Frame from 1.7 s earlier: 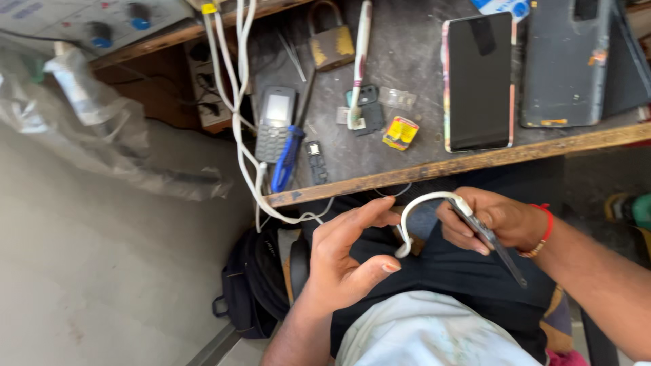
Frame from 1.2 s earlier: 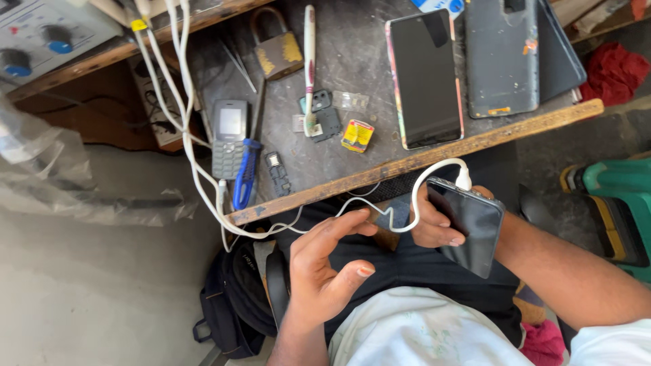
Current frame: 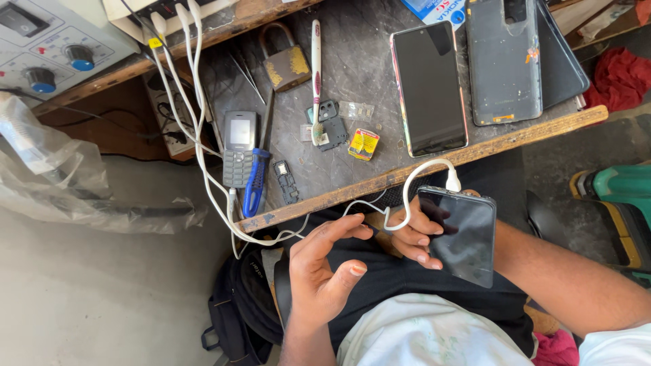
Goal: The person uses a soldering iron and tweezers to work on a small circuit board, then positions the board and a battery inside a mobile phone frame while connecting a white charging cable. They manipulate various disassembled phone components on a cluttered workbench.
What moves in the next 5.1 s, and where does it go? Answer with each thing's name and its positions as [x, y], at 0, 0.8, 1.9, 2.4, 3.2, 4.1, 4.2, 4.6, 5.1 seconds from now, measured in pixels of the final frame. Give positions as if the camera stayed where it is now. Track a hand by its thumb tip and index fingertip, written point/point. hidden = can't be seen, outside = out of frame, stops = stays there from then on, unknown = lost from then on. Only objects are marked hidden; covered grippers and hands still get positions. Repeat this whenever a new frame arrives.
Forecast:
opened smartphone with exposed battery: [458, 235] [452, 249] [443, 258] [416, 247] [407, 263] [412, 265] [412, 265] [413, 268] [413, 259]
white charging cable: [297, 235] [292, 236] [292, 234] [278, 234] stops
small green circuit board: hidden [408, 260] [408, 272] [380, 242] [372, 224] [376, 225] [375, 226] [374, 234] [377, 221]
left hand: [367, 266]/[356, 216] [389, 290]/[372, 242] [383, 276]/[377, 262] [373, 281]/[360, 258] [371, 243]/[371, 233] [371, 248]/[368, 237] [368, 251]/[370, 237] [370, 252]/[366, 245] [379, 235]/[374, 219]
right hand: [445, 201]/[442, 229] [424, 261]/[412, 231] [417, 273]/[435, 241] [405, 237]/[404, 220] [405, 245]/[408, 236] [403, 248]/[423, 244] [402, 248]/[425, 243] [402, 252]/[424, 246] [403, 238]/[421, 237]

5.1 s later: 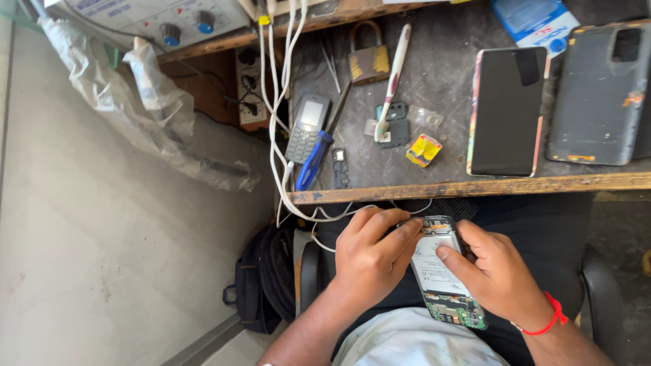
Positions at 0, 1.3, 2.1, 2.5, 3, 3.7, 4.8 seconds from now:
opened smartphone with exposed battery: [446, 270] outside outside hidden hidden hidden hidden
small green circuit board: [421, 224] [342, 218] [373, 206] [415, 205] [429, 222] [421, 223] [422, 190]
left hand: [419, 237]/[419, 220] [345, 220]/[340, 215] [371, 212]/[370, 198] [405, 210]/[402, 207] [424, 231]/[408, 220] [414, 234]/[398, 222] [326, 111]/[320, 112]
right hand: [439, 251]/[457, 255] outside unknown

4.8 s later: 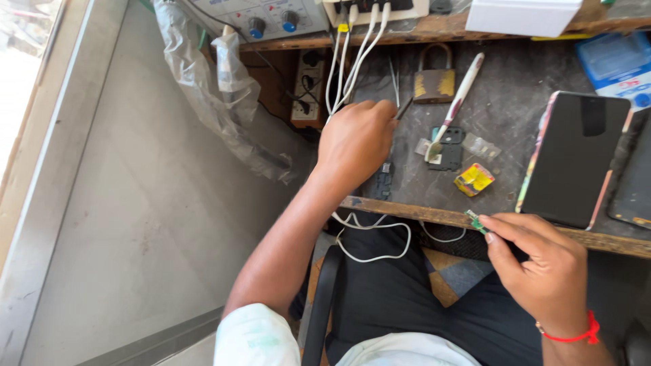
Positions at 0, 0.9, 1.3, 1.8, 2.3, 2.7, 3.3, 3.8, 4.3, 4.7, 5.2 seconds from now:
small green circuit board: [476, 222] [486, 231] [500, 232] [506, 230] [501, 231] [497, 234] stops
metal tweezers: [395, 80] [400, 84] [403, 86] [427, 244] [453, 239] stops
left hand: [394, 125]/[388, 123] [388, 85]/[386, 81] [378, 101]/[382, 92] [433, 266]/[440, 241] [457, 254]/[464, 231] [461, 247]/[468, 235] stops
right hand: [491, 233]/[488, 216] [492, 240]/[497, 223] [503, 238]/[508, 233] [509, 237]/[514, 232] [505, 238]/[508, 232] [503, 240]/[506, 235] stops

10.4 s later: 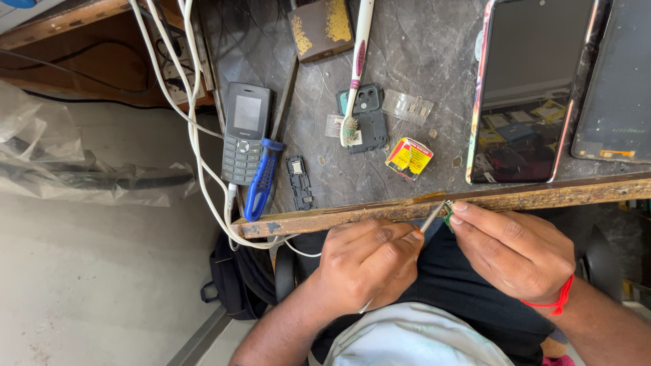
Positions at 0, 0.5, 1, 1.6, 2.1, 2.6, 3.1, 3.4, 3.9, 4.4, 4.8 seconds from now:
left hand: [411, 244]/[413, 240] [414, 244]/[415, 240] [403, 247]/[402, 238] [417, 257]/[423, 247] [418, 257]/[424, 249] [423, 256]/[427, 247] [424, 258]/[429, 248] [424, 257]/[429, 248] [421, 254]/[422, 248] stops

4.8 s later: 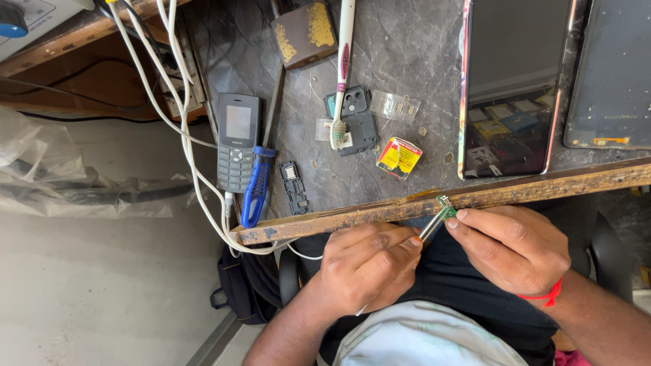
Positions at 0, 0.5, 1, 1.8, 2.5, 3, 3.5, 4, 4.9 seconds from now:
small green circuit board: [448, 207] [447, 207] [446, 207] [446, 207] [460, 303] [432, 254] [422, 223] [433, 232] hidden
metal tweezers: [403, 259] [402, 257] [404, 257] [401, 256] [355, 265] [326, 228] [326, 201] stops
left hand: [412, 249]/[409, 244] [413, 245]/[410, 246] [412, 246]/[411, 244] [412, 244]/[408, 243] [361, 246]/[357, 249] [338, 231]/[319, 215] [315, 204]/[330, 162] [328, 143]/[339, 132] unknown
right hand: [449, 222]/[452, 225] [448, 222]/[452, 223] [448, 223]/[452, 224] [448, 222]/[452, 222] [470, 311]/[470, 302] [442, 266]/[449, 275] [433, 228]/[434, 236] [441, 234]/[436, 244] [452, 184]/[444, 182]

